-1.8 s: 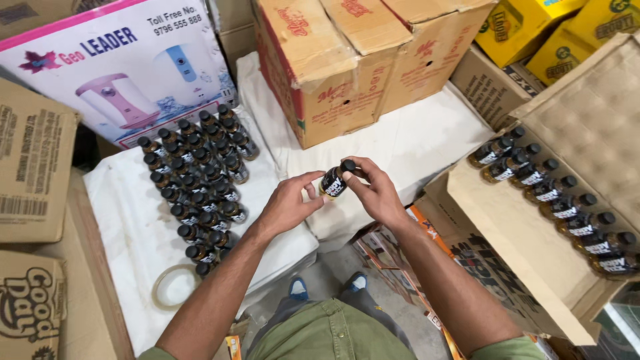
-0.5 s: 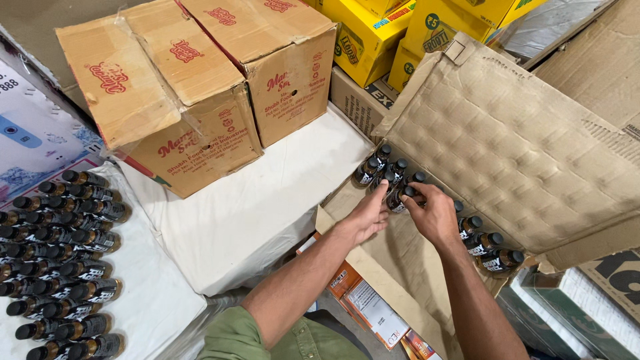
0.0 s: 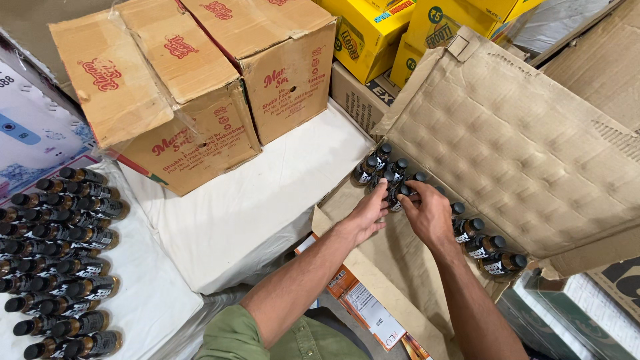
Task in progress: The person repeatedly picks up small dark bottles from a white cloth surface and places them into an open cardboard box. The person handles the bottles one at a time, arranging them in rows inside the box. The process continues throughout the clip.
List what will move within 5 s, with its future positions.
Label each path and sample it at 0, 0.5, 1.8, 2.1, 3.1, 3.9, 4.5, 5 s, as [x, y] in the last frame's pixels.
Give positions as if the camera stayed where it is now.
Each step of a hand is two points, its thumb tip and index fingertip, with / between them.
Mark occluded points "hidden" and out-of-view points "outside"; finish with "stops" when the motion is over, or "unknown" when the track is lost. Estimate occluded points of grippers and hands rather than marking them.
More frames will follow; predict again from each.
small dark bottle with black cap: [95, 288] [95, 288] [95, 288] [95, 288] [94, 284] [162, 249] [308, 225] [409, 225]
left hand: [384, 176]/[385, 192] [380, 178]/[381, 185] [141, 282]/[155, 249] [95, 309]/[105, 288] [37, 313]/[39, 296] [98, 283]/[112, 257] [263, 253]/[283, 224] [400, 249]/[410, 220]
right hand: [400, 198]/[406, 182] [405, 195]/[412, 184] [192, 267]/[182, 253] [139, 296]/[128, 289] [71, 303]/[69, 281] [130, 266]/[136, 250] [294, 240]/[302, 222] [413, 239]/[421, 221]

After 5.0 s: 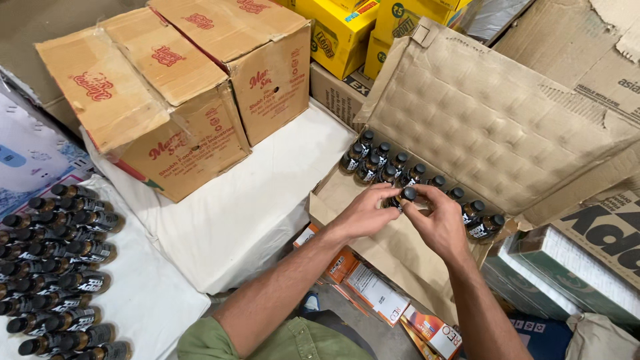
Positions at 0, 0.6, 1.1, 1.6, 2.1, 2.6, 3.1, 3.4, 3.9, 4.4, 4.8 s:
small dark bottle with black cap: [105, 353] [105, 353] [105, 353] [105, 353] [105, 353] [105, 353] [105, 353] [105, 353] [103, 354] [105, 340] [147, 287]
left hand: [395, 214]/[400, 190] [407, 205]/[401, 189] [401, 204]/[397, 186] [385, 195]/[390, 174] [326, 208]/[334, 178] [203, 255]/[207, 221] [92, 312]/[93, 284] [33, 341]/[43, 313] outside [58, 359]/[66, 344] [116, 319]/[124, 274]
right hand: [404, 206]/[410, 189] [411, 189]/[417, 179] [408, 192]/[415, 180] [417, 189]/[422, 173] [368, 201]/[370, 173] [253, 238]/[249, 202] [130, 298]/[125, 265] [92, 319]/[87, 285] outside/[63, 354] [73, 359]/[75, 338] [123, 299]/[129, 276]

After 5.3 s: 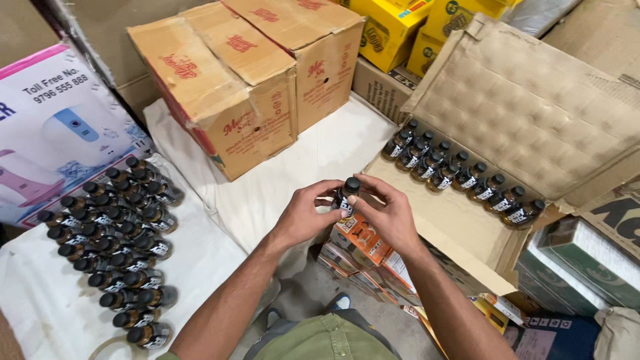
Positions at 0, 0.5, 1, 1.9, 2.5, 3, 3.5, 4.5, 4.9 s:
small dark bottle with black cap: [345, 198] [451, 181] [467, 191] [462, 190] stops
small dark bottle with black cap: [157, 297] [157, 297] [157, 297] [157, 297] [157, 297] [157, 297] [157, 297] [158, 294] [167, 285]
left hand: [345, 216]/[345, 182] [463, 182]/[463, 159] [504, 152]/[488, 166] [495, 163]/[488, 162] [452, 177]/[468, 150] [339, 190]/[347, 160] [229, 245]/[234, 215] [122, 309]/[128, 290] [135, 298]/[138, 281]
right hand: [349, 200]/[356, 175] [470, 171]/[479, 149] [487, 183]/[486, 168] [480, 183]/[483, 169] [471, 168]/[473, 149] [372, 178]/[366, 158] [268, 223]/[257, 205] [151, 297]/[137, 285] [148, 294]/[147, 279]

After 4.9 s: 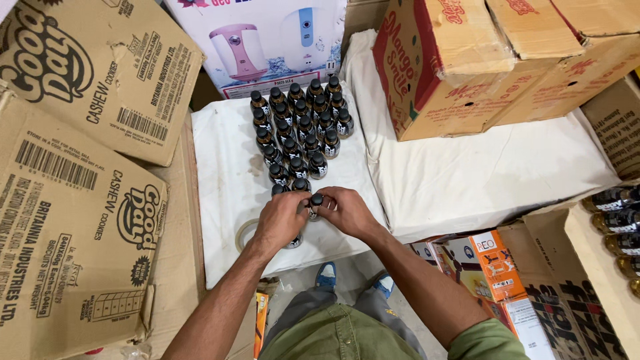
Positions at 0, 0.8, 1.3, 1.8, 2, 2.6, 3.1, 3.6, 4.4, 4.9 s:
small dark bottle with black cap: [314, 206] [443, 204] [549, 246] outside outside outside outside outside outside outside
left hand: [308, 208]/[312, 194] [448, 227]/[453, 191] [574, 273]/[585, 236] outside outside outside outside outside [613, 230]/[624, 198] [470, 209]/[473, 181]
right hand: [315, 210]/[315, 196] [466, 200]/[468, 183] [603, 251]/[617, 233] outside outside outside outside outside outside [528, 217]/[527, 193]

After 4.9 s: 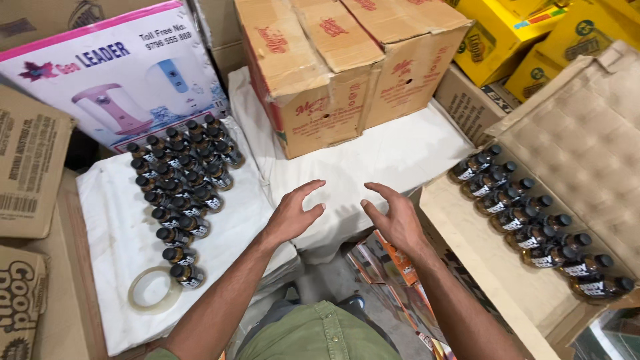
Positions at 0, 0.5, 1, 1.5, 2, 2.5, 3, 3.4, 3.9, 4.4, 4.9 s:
small dark bottle with black cap: [208, 198] [208, 198] [211, 197] [225, 200] [269, 197] [363, 197] [483, 223] [553, 269] [567, 288] [549, 279] [553, 278]
left hand: [321, 208]/[323, 182] [250, 227]/[251, 205] [196, 223]/[182, 195] [208, 217]/[192, 192] [239, 207]/[247, 185] [355, 205]/[353, 181] [501, 233]/[497, 203] [600, 258]/[584, 252] [631, 261]/[591, 278] [607, 307]/[571, 282] [578, 286]/[599, 263]
right hand: [365, 203]/[366, 183] [266, 223]/[264, 206] [204, 208]/[207, 188] [207, 205]/[206, 182] [247, 187]/[254, 174] [356, 177]/[366, 171] [511, 216]/[529, 202] [599, 265]/[621, 255] [613, 290]/[633, 280] [597, 279]/[612, 267] [622, 278]/outside

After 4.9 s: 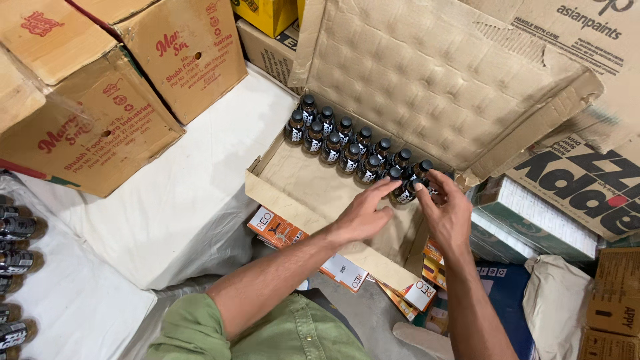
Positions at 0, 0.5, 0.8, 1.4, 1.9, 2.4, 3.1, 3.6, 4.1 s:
small dark bottle with black cap: outside outside outside outside outside outside [54, 324] [162, 226] [317, 190]
left hand: [385, 211]/[399, 179] [315, 191]/[326, 160] [231, 207]/[233, 173] outside outside outside outside [103, 266]/[112, 223] [297, 210]/[295, 168]
right hand: [417, 185]/[430, 169] [343, 180]/[349, 151] [240, 192]/[237, 159] [34, 293]/[28, 262] outside outside outside [112, 246]/[116, 213] [302, 189]/[312, 161]

